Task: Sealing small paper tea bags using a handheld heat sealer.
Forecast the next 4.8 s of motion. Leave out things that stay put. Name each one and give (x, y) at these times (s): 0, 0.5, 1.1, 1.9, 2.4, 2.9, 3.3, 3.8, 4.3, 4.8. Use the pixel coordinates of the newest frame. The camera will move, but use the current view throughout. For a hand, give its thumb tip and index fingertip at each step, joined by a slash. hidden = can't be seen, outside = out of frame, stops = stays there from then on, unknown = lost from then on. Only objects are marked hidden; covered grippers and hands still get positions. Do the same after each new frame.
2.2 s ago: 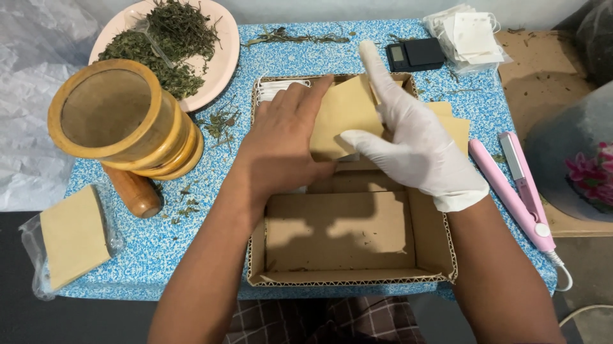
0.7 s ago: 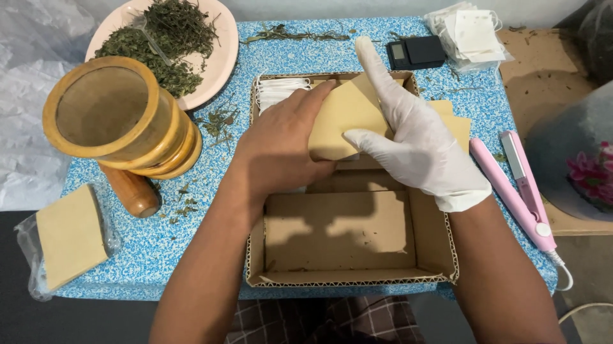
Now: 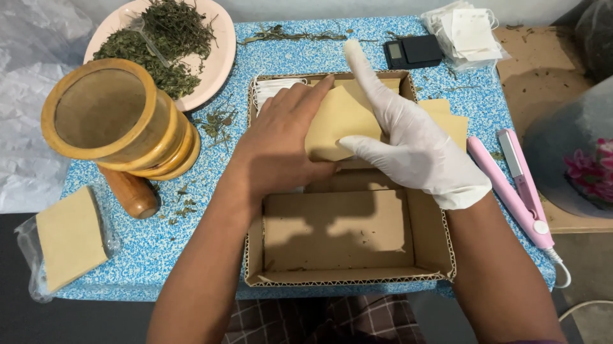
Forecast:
brown paper pouch: (338, 120) (338, 119) (327, 122) (326, 127) (326, 134) (323, 139) (321, 140) (316, 142) (311, 137) (323, 129)
left hand: (337, 169)/(330, 78) (331, 171)/(329, 79) (345, 158)/(327, 82) (348, 170)/(336, 83) (341, 173)/(343, 89) (349, 177)/(339, 104) (350, 172)/(340, 108) (346, 168)/(340, 122) (340, 151)/(334, 130) (353, 175)/(333, 96)
right hand: (346, 141)/(353, 47) (346, 137)/(362, 44) (340, 142)/(360, 40) (365, 116)/(378, 38) (360, 138)/(376, 32) (343, 133)/(360, 45) (349, 123)/(364, 49) (346, 127)/(359, 52) (350, 133)/(349, 63) (357, 120)/(363, 54)

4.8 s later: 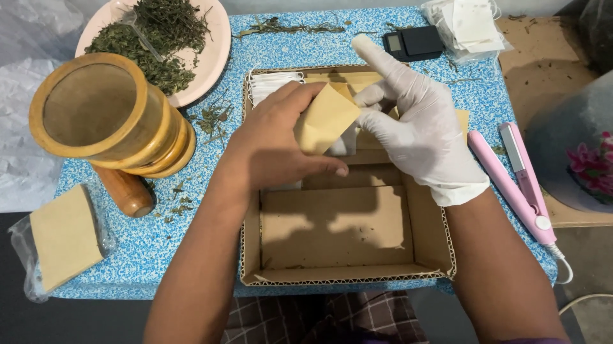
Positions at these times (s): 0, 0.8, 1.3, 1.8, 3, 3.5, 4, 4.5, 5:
brown paper pouch: (321, 122) (326, 108) (326, 113) (327, 120) (341, 124) (344, 124) (344, 124) (340, 118) (332, 107)
left hand: (352, 169)/(331, 88) (341, 157)/(332, 89) (339, 166)/(325, 96) (337, 154)/(331, 85) (334, 182)/(334, 93) (329, 178)/(338, 97) (350, 180)/(338, 92) (350, 176)/(329, 88) (349, 151)/(322, 83)
right hand: (356, 112)/(362, 43) (365, 100)/(376, 32) (368, 101)/(374, 33) (344, 142)/(347, 40) (348, 123)/(363, 35) (385, 132)/(360, 33) (358, 126)/(373, 25) (341, 136)/(363, 36) (339, 131)/(375, 23)

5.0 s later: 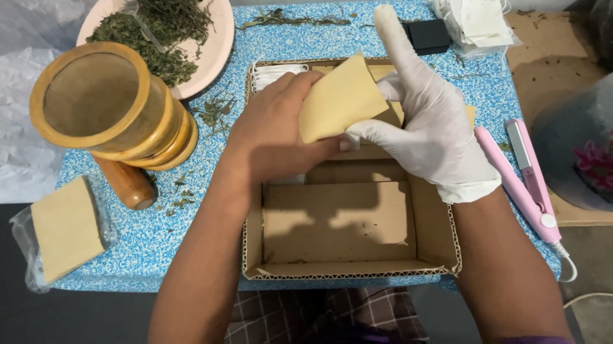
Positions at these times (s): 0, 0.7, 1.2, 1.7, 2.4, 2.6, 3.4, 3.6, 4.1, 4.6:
brown paper pouch: (338, 100) (329, 119) (334, 140) (335, 139) (333, 138) (331, 125) (336, 120) (336, 121) (332, 130) (333, 135)
left hand: (354, 146)/(327, 76) (347, 162)/(338, 83) (336, 177)/(352, 115) (336, 178)/(349, 112) (345, 181)/(341, 118) (357, 168)/(328, 95) (348, 149)/(333, 76) (338, 150)/(331, 84) (344, 140)/(327, 84) (336, 100)/(319, 58)
right hand: (345, 125)/(384, 13) (349, 135)/(372, 29) (368, 115)/(371, 29) (378, 119)/(369, 32) (363, 114)/(373, 24) (381, 90)/(411, 2) (375, 109)/(365, 29) (368, 106)/(359, 34) (361, 110)/(351, 40) (359, 97)/(355, 48)

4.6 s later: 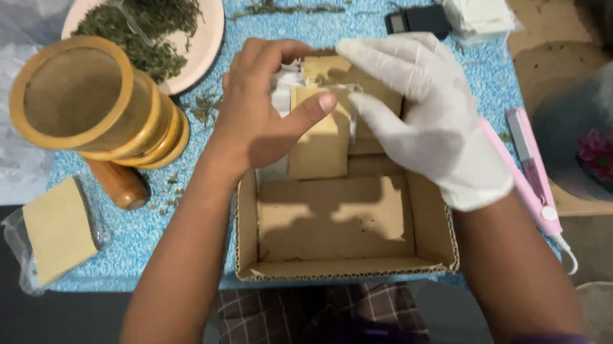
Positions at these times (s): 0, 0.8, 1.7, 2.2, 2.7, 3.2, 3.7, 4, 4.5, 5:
brown paper pouch: (319, 134) (319, 134) (319, 134) (319, 134) (319, 134) (319, 134) (319, 134) (328, 142) (312, 138) (299, 139)
pink handheld heat sealer: (522, 177) (522, 177) (543, 193) outside (490, 103) (386, 87) (415, 77) (429, 80) (424, 75) (408, 66)
left hand: (330, 100)/(312, 56) (602, 140)/(554, 92) (488, 159)/(523, 138) (532, 133)/(580, 92) (407, 119)/(438, 51) (333, 136)/(305, 68) (333, 145)/(318, 92) (328, 144)/(312, 99) (298, 131)/(292, 98) (282, 130)/(280, 100)
right hand: (353, 96)/(346, 46) (547, 158)/(579, 115) (531, 214)/(564, 168) (581, 196)/outside (457, 126)/(474, 59) (362, 111)/(368, 49) (385, 106)/(409, 43) (397, 108)/(423, 46) (386, 105)/(410, 44) (381, 108)/(405, 35)

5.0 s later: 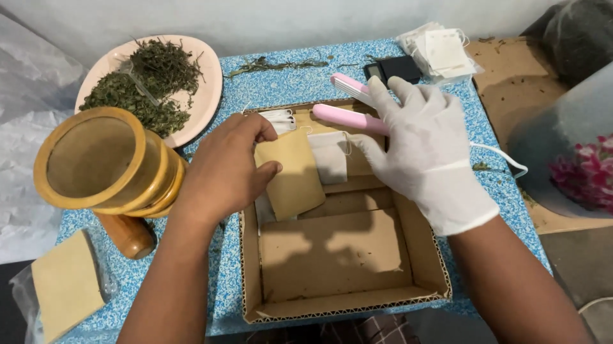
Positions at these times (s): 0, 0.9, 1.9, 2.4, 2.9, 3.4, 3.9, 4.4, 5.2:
brown paper pouch: (290, 175) (301, 181) (302, 186) (300, 184) (305, 184) (324, 182) (326, 182) (326, 173) (327, 168)
pink handheld heat sealer: (375, 113) (393, 119) stops
white drawstring tea bag: (328, 158) (328, 158) (328, 158) (328, 158) (339, 183) (356, 143) (345, 137) (345, 117) (354, 115)
left hand: (274, 168)/(270, 142) (291, 173)/(290, 144) (293, 186)/(292, 165) (298, 188)/(292, 160) (300, 188)/(294, 161) (303, 173)/(309, 156) (307, 175)/(304, 161) (305, 167)/(304, 155) (301, 155)/(303, 149)
right hand: (361, 142)/(374, 82) (358, 175)/(330, 151) (347, 175)/(343, 180) (350, 206)/(334, 146) (345, 187)/(350, 193) (350, 152)/(362, 152) (368, 126)/(344, 118) (378, 104)/(374, 86) (386, 105)/(406, 65)

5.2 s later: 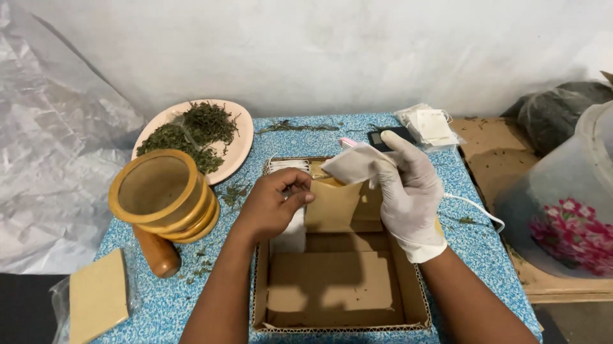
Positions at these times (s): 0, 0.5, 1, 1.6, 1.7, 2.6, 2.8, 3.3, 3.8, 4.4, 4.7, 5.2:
right hand: (377, 159)/(390, 133) (366, 164)/(372, 131) (357, 170)/(368, 132) (356, 170)/(380, 124) (359, 169)/(384, 125) (359, 167)/(393, 119) (360, 167)/(391, 122) (360, 169)/(383, 119) (354, 176)/(381, 124) (366, 186)/(372, 125) (367, 179)/(367, 129) (351, 181)/(362, 144)

